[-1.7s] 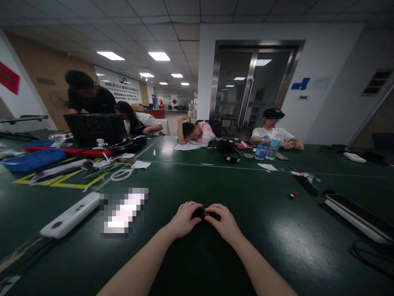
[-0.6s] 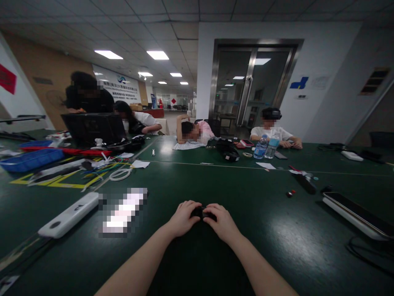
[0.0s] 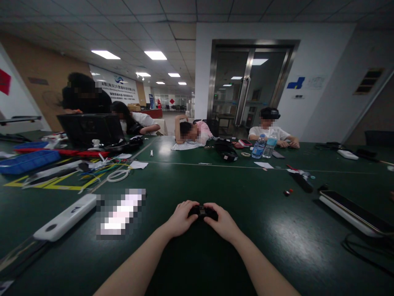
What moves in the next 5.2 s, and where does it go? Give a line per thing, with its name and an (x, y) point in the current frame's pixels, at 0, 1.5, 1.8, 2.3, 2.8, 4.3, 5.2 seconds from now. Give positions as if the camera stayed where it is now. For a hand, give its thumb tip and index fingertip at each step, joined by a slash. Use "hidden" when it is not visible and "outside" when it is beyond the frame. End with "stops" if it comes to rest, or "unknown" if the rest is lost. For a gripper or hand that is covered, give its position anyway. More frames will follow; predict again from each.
left hand: (196, 216)/(200, 205) (187, 198)/(203, 203) stops
right hand: (206, 219)/(204, 205) (202, 225)/(196, 216) (203, 222)/(196, 215) (203, 218)/(199, 211) (213, 204)/(213, 198) (218, 199)/(216, 197) (200, 220)/(196, 213)

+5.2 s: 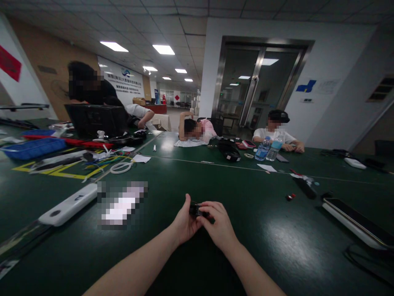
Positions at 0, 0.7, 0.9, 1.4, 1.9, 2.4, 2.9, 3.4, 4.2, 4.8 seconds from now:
small dark metallic insert: hidden hidden hidden hidden hidden hidden hidden (210, 203) (217, 198) (212, 200)
right hand: (200, 218)/(197, 210) (201, 220)/(196, 213) (200, 222)/(196, 208) (204, 219)/(200, 204) (203, 217)/(200, 205) (202, 216)/(199, 207) (202, 217)/(199, 210) (208, 206)/(208, 201) (220, 200)/(219, 194) (213, 203)/(213, 197)

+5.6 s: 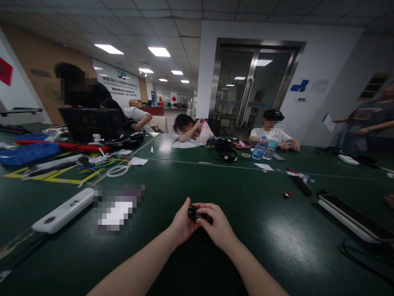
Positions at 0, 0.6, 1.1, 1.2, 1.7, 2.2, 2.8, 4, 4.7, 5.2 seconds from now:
black plastic device body: (196, 214) (197, 212) (197, 212) (197, 212) (197, 212) (199, 208) (202, 206) (201, 209) stops
left hand: (191, 199)/(201, 204) (189, 197)/(204, 201) (189, 198)/(202, 202) (190, 199)/(202, 202) (191, 199)/(202, 202) (190, 198)/(204, 199) (145, 192)/(138, 188) (117, 208)/(108, 211) (138, 201)/(128, 191) (114, 221)/(107, 215)
right hand: (200, 221)/(196, 212) (201, 221)/(197, 205) (202, 220)/(199, 203) (202, 220)/(199, 204) (202, 219)/(199, 205) (204, 215)/(202, 204) (207, 212)/(205, 201) stops

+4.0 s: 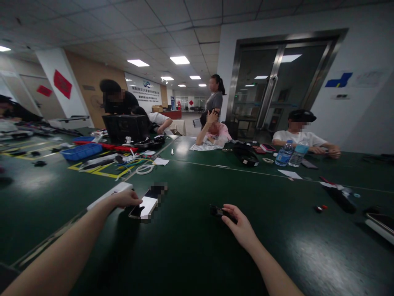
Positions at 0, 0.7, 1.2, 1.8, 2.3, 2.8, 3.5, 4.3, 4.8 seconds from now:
left hand: (144, 202)/(137, 204) (161, 198)/(153, 188) (143, 212)/(136, 207) (142, 214)/(138, 206) (169, 181)/(163, 185) (203, 196)/(224, 206) (205, 199)/(222, 204) (207, 197)/(219, 209) (206, 196)/(220, 209)
right hand: (225, 218)/(223, 206) (225, 217)/(223, 206) (224, 217)/(223, 206) (224, 218)/(223, 207) (225, 216)/(224, 206) (223, 217)/(220, 206) (223, 222)/(216, 210) (220, 225)/(214, 218) (221, 225)/(216, 218)

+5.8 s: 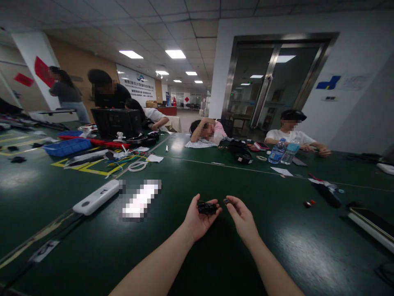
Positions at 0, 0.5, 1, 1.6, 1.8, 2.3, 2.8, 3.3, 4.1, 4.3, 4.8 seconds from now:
small dark metallic insert: (226, 201) (235, 199) (236, 198) (231, 199) (227, 201) hidden hidden hidden hidden hidden hidden
right hand: (227, 204)/(226, 198) (237, 199)/(235, 194) (240, 198)/(238, 193) (234, 201)/(233, 196) (229, 203)/(228, 198) (216, 218)/(212, 210) (215, 218)/(211, 211) (216, 222)/(211, 208) (217, 217)/(215, 204) (217, 219)/(214, 205) (215, 220)/(212, 211)

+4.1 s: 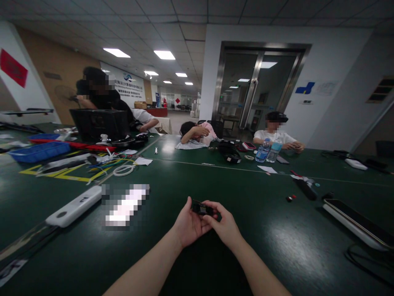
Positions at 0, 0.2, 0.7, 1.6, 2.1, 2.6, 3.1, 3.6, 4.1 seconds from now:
small dark metallic insert: hidden hidden hidden hidden (212, 204) (221, 199) (223, 198) (214, 202) hidden
right hand: (207, 218)/(204, 204) (206, 220)/(203, 206) (204, 221)/(202, 211) (207, 217)/(202, 210) (213, 207)/(212, 199) (224, 199)/(221, 193) (225, 199)/(224, 192) (215, 204)/(215, 197) (206, 215)/(203, 209)

